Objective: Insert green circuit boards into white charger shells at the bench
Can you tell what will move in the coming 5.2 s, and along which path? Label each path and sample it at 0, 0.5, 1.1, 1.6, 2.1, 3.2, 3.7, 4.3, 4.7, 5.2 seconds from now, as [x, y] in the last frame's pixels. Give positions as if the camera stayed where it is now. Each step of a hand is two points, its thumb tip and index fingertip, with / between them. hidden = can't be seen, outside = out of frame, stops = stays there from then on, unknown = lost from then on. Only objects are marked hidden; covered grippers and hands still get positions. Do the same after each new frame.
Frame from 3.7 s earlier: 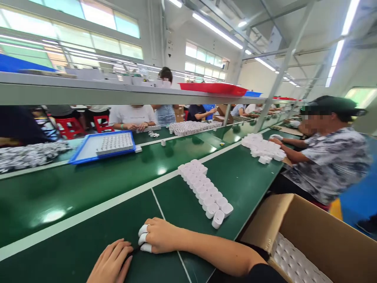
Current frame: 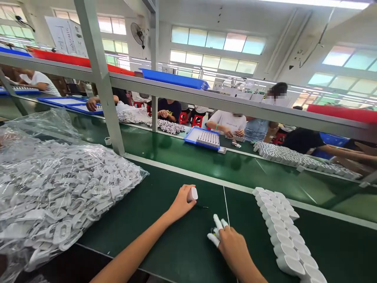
white charger shell: [193, 194] [194, 195] [219, 186] [231, 180] [231, 179] [227, 179] [228, 174] [225, 179] [219, 172] [186, 156]
green circuit board: [215, 231] [222, 215] [235, 184] [246, 178] [229, 198] [222, 183] [220, 179] [218, 186] [211, 171] hidden
left hand: [193, 200]/[196, 188] [198, 196]/[198, 186] [228, 198]/[215, 186] [222, 196]/[228, 172] [224, 199]/[231, 174] [219, 193]/[224, 169] [219, 185]/[227, 169] [212, 183]/[225, 178] [216, 178]/[210, 170] [174, 146]/[188, 153]
right hand: [216, 236]/[215, 237] [224, 238]/[219, 227] [242, 191]/[232, 174] [251, 190]/[252, 173] [222, 206]/[225, 190] [218, 194]/[227, 172] [216, 186]/[214, 166] [221, 181]/[217, 186] [227, 175]/[220, 181] [233, 177]/[225, 180]

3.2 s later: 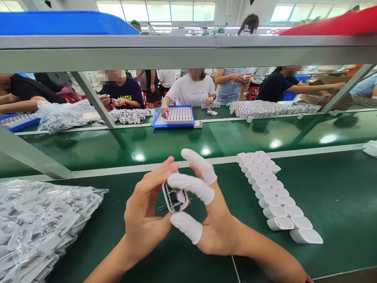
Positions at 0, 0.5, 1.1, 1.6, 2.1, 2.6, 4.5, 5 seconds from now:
white charger shell: [175, 195] [172, 187] [183, 183] [167, 179] [61, 194] hidden [138, 175] [138, 175]
green circuit board: [174, 197] [174, 187] [182, 187] [164, 173] hidden hidden hidden hidden
white charger shell: [306, 236] [306, 236] [306, 236] [306, 236] hidden hidden hidden [237, 247]
left hand: [183, 201]/[170, 175] [180, 189]/[172, 174] [177, 183]/[186, 177] [173, 183]/[164, 171] [21, 181]/[100, 168] unknown
right hand: [171, 217]/[172, 181] [168, 202]/[164, 167] [185, 179]/[181, 189] [190, 168]/[183, 179] [196, 171]/[189, 177] [194, 175]/[189, 178] unknown

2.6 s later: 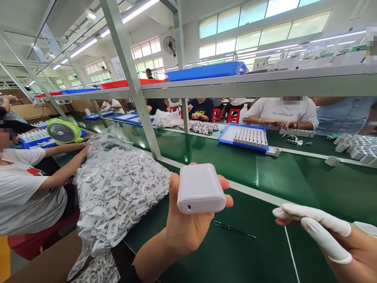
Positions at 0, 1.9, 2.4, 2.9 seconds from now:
white charger shell: [200, 189] [209, 179] stops
white charger shell: hidden hidden outside [240, 265]
left hand: [175, 168]/[205, 170] [232, 232]/[234, 214] outside [250, 251]/[245, 235]

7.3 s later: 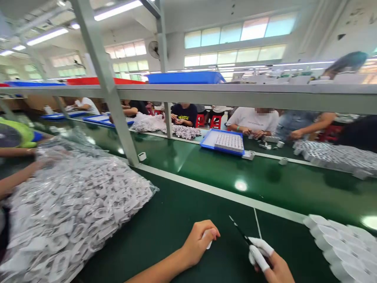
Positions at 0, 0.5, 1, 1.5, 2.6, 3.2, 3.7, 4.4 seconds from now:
black tweezers: [243, 233] [252, 238] [243, 242] [250, 241] [248, 237] [248, 240] [252, 241] [251, 241]
left hand: [215, 225]/[217, 238] [217, 232]/[216, 242] stops
right hand: [248, 243]/[244, 243] [255, 239]/[251, 249] [245, 242]/[244, 257] [251, 237]/[245, 250] [245, 238]/[241, 245] [247, 237]/[246, 254] [251, 235]/[244, 245] [247, 236]/[243, 245]

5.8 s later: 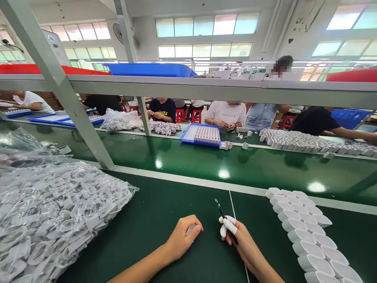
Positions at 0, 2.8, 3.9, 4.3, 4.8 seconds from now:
right hand: [221, 216]/[221, 224] [217, 223]/[224, 236] [220, 221]/[227, 227] [221, 217]/[224, 224] [225, 213]/[220, 219]

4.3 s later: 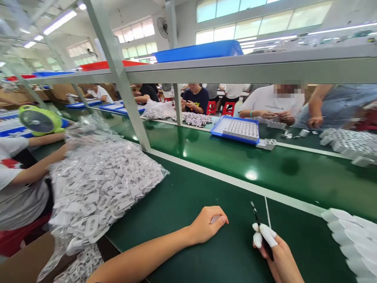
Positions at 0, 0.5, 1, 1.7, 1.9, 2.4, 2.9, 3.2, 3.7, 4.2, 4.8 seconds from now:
black tweezers: [260, 225] [259, 219] [262, 221] [249, 219] [247, 222] [246, 221] [250, 223] stops
right hand: [255, 223]/[256, 232] [260, 220]/[252, 225] [262, 219]/[253, 227] [254, 228]/[247, 215] [253, 227]/[248, 220] [253, 232]/[256, 240] [258, 232]/[256, 230] [258, 232]/[256, 227] [261, 237]/[263, 245] [265, 238]/[264, 247] [264, 242]/[264, 250]

